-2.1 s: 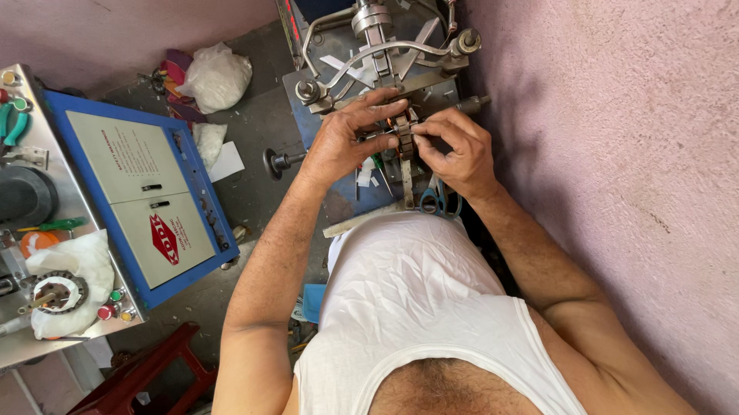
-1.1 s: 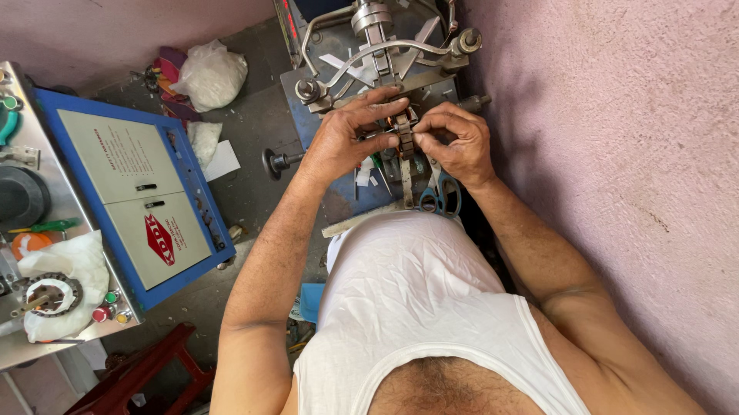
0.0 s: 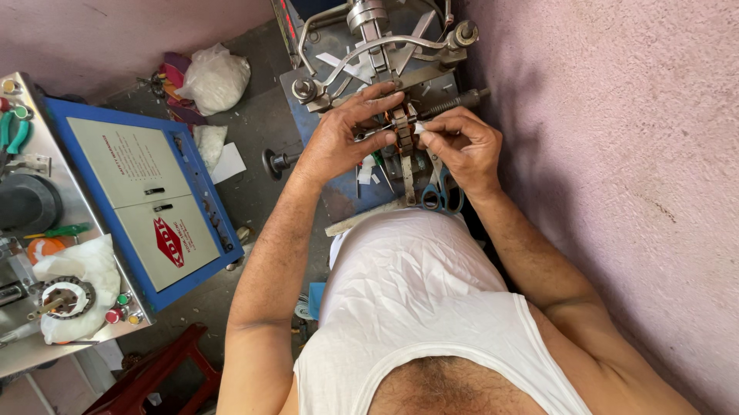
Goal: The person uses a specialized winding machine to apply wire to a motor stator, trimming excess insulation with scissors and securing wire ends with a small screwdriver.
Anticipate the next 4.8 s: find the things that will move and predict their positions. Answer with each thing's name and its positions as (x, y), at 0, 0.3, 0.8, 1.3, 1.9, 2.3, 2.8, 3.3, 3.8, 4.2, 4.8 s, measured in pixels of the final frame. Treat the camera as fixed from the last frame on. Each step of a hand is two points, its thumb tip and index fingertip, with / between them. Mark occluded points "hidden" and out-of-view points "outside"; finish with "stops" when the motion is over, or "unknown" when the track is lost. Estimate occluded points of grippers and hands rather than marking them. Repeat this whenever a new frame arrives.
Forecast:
green-handled screwdriver: (381, 165) (381, 165) (381, 165) (381, 165) (381, 165) (380, 180) (518, 166) (501, 131) (513, 123) (513, 117) (505, 119)
small white insulation paper piece: (419, 128) (401, 161) (350, 182) (351, 180) (351, 176) stops
copper-wound motor stator: (403, 127) (403, 124) (403, 124) (403, 124) (403, 124) (403, 124) (423, 121) stops
left hand: (397, 138)/(400, 92) (393, 163)/(391, 138) (350, 190)/(345, 172) (348, 186)/(345, 176) (342, 195)/(346, 182) (370, 180)/(373, 156) (420, 140)/(434, 83) (417, 131)/(436, 79) (419, 130)/(436, 83) stops
right hand: (424, 134)/(427, 129) (403, 171)/(405, 161) (391, 185)/(397, 178) (391, 180)/(393, 180) (388, 173)/(395, 173) (386, 190)/(394, 187) (472, 156)/(497, 141) (447, 124)/(475, 114) (454, 120)/(480, 114) (450, 120)/(469, 120) (450, 120)/(468, 119)

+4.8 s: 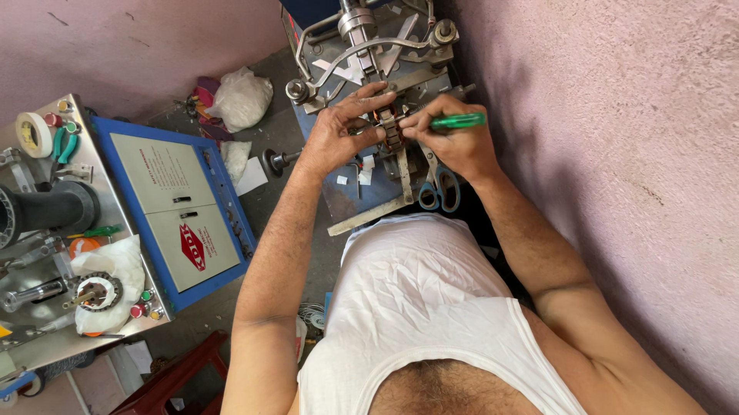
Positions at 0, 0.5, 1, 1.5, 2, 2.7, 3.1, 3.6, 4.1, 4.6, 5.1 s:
green-handled screwdriver: (450, 121) (407, 170) (398, 162) stops
small white insulation paper piece: (342, 180) (342, 182) (342, 184) (329, 198) (397, 169) (393, 128) stops
copper-wound motor stator: (390, 127) (378, 128) stops
left hand: (383, 139)/(391, 95) (354, 147)/(347, 127) (340, 186)/(302, 176) (324, 200)/(321, 194) (386, 177)/(389, 162) (374, 147)/(368, 91) (376, 147)/(371, 94) stops
right hand: (408, 126)/(423, 124) (416, 202)/(416, 179) (401, 174)/(411, 151) (386, 194)/(387, 173) (398, 179)/(395, 162) (391, 134)/(395, 122) (387, 132)/(391, 121) (388, 135)/(390, 126) stops

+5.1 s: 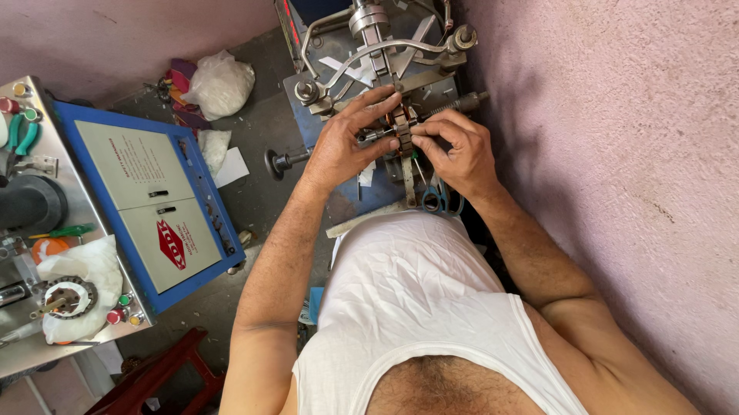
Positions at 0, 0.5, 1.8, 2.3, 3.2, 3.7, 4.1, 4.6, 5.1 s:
green-handled screwdriver: (416, 161) (416, 161) (416, 161) (416, 161) (418, 165) (437, 160) (444, 138) (428, 141) (423, 140)
right hand: (413, 139)/(417, 131) (413, 140)/(413, 128) (413, 134)/(414, 126) (412, 135)/(412, 127) (417, 176)/(426, 167) (437, 166)/(446, 160) (448, 150)/(442, 138) (429, 148)/(428, 138) (425, 145)/(428, 135)

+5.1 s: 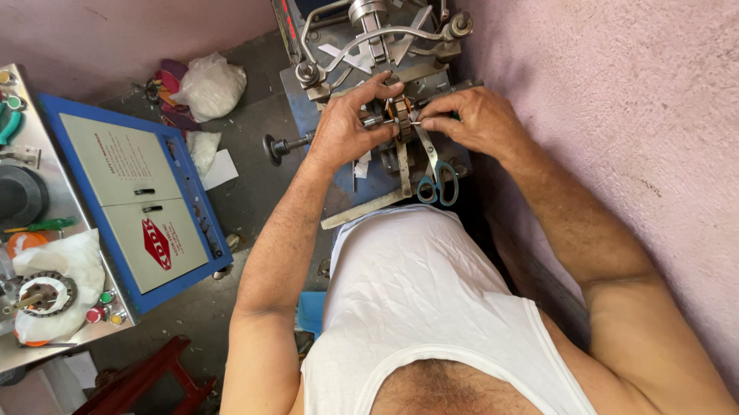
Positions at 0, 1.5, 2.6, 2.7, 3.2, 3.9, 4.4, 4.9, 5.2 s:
green-handled screwdriver: (421, 122) (426, 111) (464, 150) (460, 149) (473, 95) (452, 92) (459, 54) (453, 55) (459, 83)
copper-wound motor stator: (402, 118) (401, 114) (396, 107) (396, 107) (401, 105) stops
left hand: (395, 129)/(401, 83) (398, 135)/(399, 78) (385, 95)/(378, 68) (396, 113)/(381, 84) (407, 141)/(385, 121) stops
right hand: (423, 128)/(425, 118) (423, 121)/(433, 112) (453, 139)/(445, 130) (465, 136)/(449, 122) (439, 98)/(438, 92) (422, 102)/(434, 92) (432, 77)/(444, 54) (427, 80)/(439, 58) (424, 95)/(438, 80)

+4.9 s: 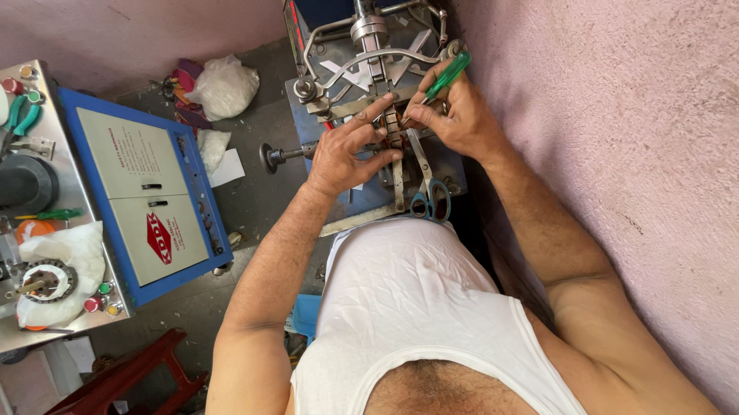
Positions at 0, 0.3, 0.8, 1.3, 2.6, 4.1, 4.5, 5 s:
blue-handled scissors: (427, 182) (427, 182) (427, 182) (427, 182) (427, 182) (338, 210) (307, 213) (368, 225)
green-handled screwdriver: (439, 84) (443, 111) (390, 183) (349, 174) stops
small white insulation paper piece: hidden hidden hidden (352, 186) (356, 188) (277, 177) (230, 185) (227, 188)
copper-wound motor stator: (393, 128) (390, 129) (373, 134) stops
left hand: (398, 159)/(373, 144) (398, 158)/(372, 145) (349, 172)/(344, 167) (358, 190)/(354, 177) (357, 186)/(360, 179) (291, 172)/(291, 156) (249, 179)/(249, 165) (247, 182)/(250, 165)
right hand: (414, 106)/(426, 86) (410, 121)/(423, 107) (403, 204)/(399, 182) (372, 184)/(371, 178) (372, 191)/(374, 185) (339, 260)/(340, 198) (313, 262)/(309, 202) (373, 268)/(368, 206)

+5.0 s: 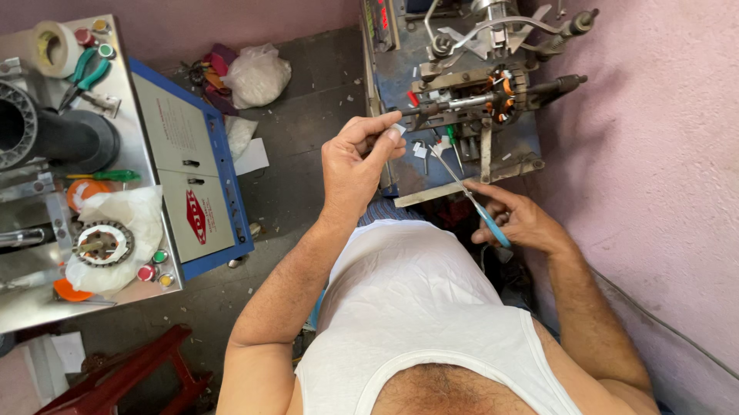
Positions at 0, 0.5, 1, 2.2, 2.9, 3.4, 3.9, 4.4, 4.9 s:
blue-handled scissors: (471, 198) (508, 164) (511, 158) stops
small white insulation paper piece: (397, 129) (497, 141) (513, 140) (508, 102) (501, 106) hidden hidden hidden hidden
copper-wound motor stator: (508, 93) (508, 93) (508, 93) (505, 102) stops
left hand: (396, 132)/(399, 115) (493, 143)/(494, 133) (505, 138)/(503, 128) (491, 110)/(509, 77) (490, 113)/(504, 82) (488, 114)/(504, 84) (488, 116)/(505, 86) (488, 117)/(505, 92) (488, 120)/(504, 93)
right hand: (474, 241)/(467, 181) (495, 196)/(505, 152) (516, 155)/(521, 127) (510, 107)/(511, 98) (503, 114)/(506, 103) (501, 118)/(501, 106) stops

